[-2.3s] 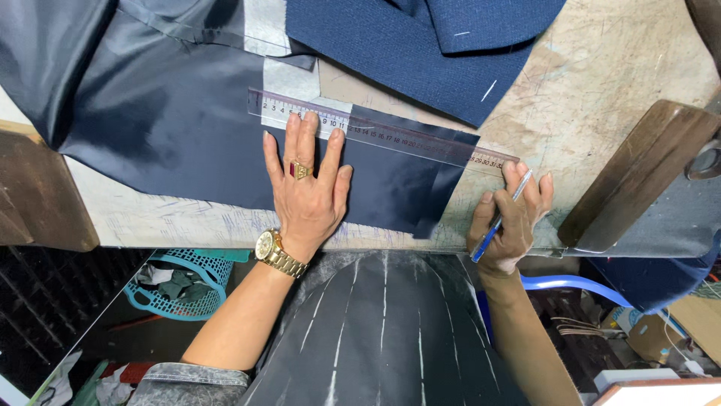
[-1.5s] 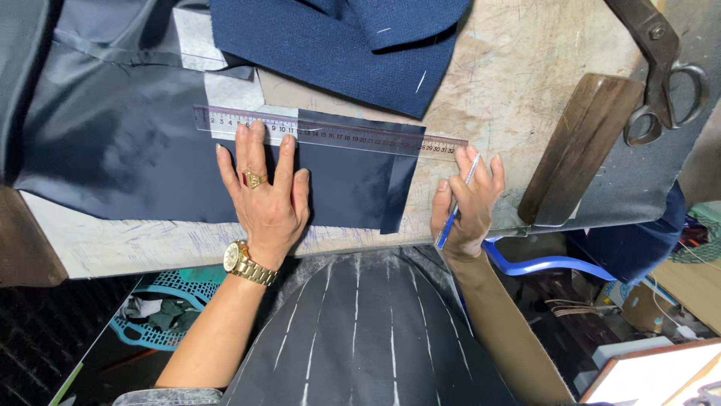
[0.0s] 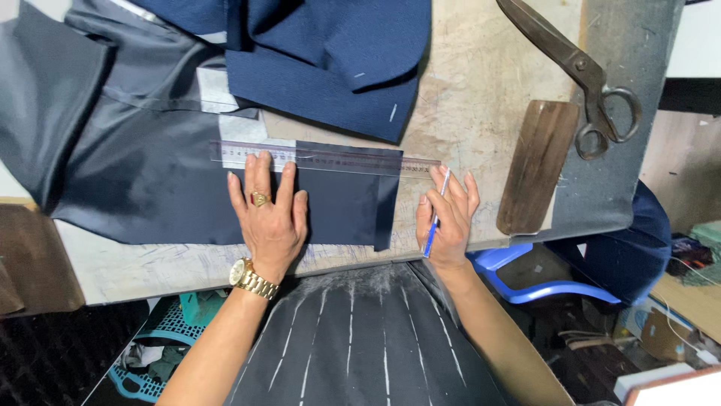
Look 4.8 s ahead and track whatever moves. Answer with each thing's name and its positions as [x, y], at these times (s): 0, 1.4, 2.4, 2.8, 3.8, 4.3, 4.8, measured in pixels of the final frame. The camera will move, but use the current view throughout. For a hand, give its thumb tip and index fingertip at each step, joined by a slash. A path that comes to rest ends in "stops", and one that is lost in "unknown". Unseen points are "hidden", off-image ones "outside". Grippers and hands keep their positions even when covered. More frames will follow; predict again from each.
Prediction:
clear plastic ruler: [326, 160] [327, 160] [326, 160] [326, 161] [314, 160] [309, 160] [302, 162]
blue ballpoint pen: [437, 212] [437, 213] [437, 213] [436, 214] [251, 126] [216, 125] [388, 196]
left hand: [303, 189]/[293, 163] [303, 189]/[294, 163] [300, 188]/[292, 164] [332, 197]/[329, 166] [322, 192]/[317, 175] [315, 191]/[315, 174] [312, 197]/[319, 166]
right hand: [424, 193]/[423, 194] [423, 192]/[424, 195] [422, 192]/[423, 194] [422, 193]/[423, 195] [234, 134]/[234, 135] [203, 139]/[221, 147] [374, 194]/[370, 175]

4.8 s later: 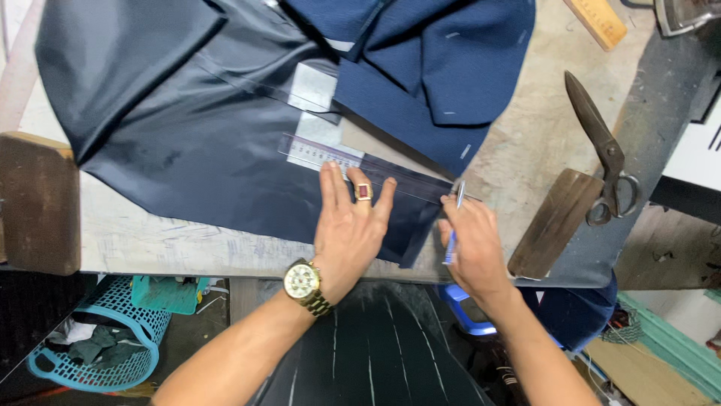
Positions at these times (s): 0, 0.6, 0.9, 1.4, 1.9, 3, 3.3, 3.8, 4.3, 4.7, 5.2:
clear plastic ruler: [377, 174] [385, 171] [382, 171] [385, 171] [384, 172] [392, 174] [392, 173] [390, 175] [392, 175] [384, 173] [379, 172]
blue ballpoint pen: [454, 223] [500, 215] [404, 156] [424, 172] [373, 163] [491, 196] [483, 189] [485, 194] [464, 186] [436, 186] [457, 187]
left hand: [380, 209]/[391, 181] [425, 219]/[438, 193] [414, 223]/[421, 211] [422, 221]/[424, 196] [413, 215]/[424, 205] [444, 225]/[459, 200] [446, 224]/[458, 200] [443, 225]/[457, 201] [445, 224]/[452, 194] [436, 225]/[440, 202] [434, 228]/[443, 204]
right hand: [440, 219]/[440, 201] [474, 204]/[470, 197] [388, 155]/[384, 156] [410, 171]/[410, 173] [370, 166]/[374, 169] [479, 194]/[476, 191] [470, 187]/[467, 185] [474, 189]/[471, 192] [453, 184]/[453, 189] [431, 180]/[430, 183] [447, 183]/[435, 179]

